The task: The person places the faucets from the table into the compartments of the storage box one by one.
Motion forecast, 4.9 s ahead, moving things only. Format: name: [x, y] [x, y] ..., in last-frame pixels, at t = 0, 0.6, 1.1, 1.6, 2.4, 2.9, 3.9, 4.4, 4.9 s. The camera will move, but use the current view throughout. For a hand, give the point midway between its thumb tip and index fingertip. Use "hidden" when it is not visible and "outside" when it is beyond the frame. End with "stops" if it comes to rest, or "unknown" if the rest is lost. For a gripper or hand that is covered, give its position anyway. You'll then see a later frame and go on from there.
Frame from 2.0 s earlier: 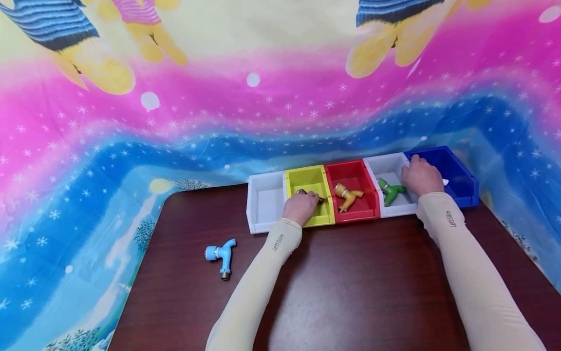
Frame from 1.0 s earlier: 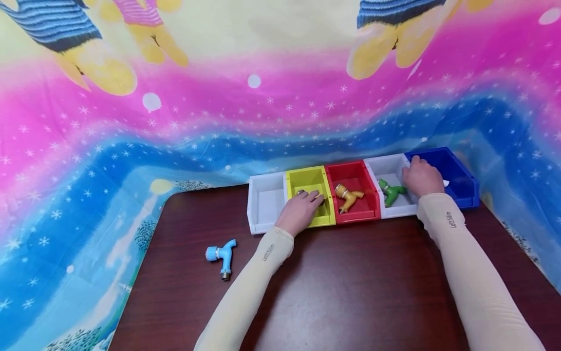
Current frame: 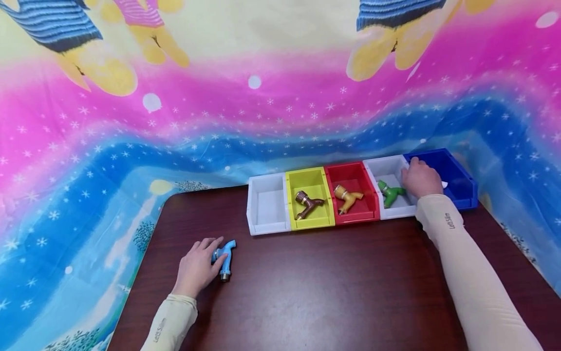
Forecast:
light blue faucet: [224, 256] [224, 256] [222, 247] [236, 226] [261, 205] [267, 202] stops
left hand: [228, 247] [231, 251] [229, 241] [244, 223] [268, 202] [275, 198] [276, 202] stops

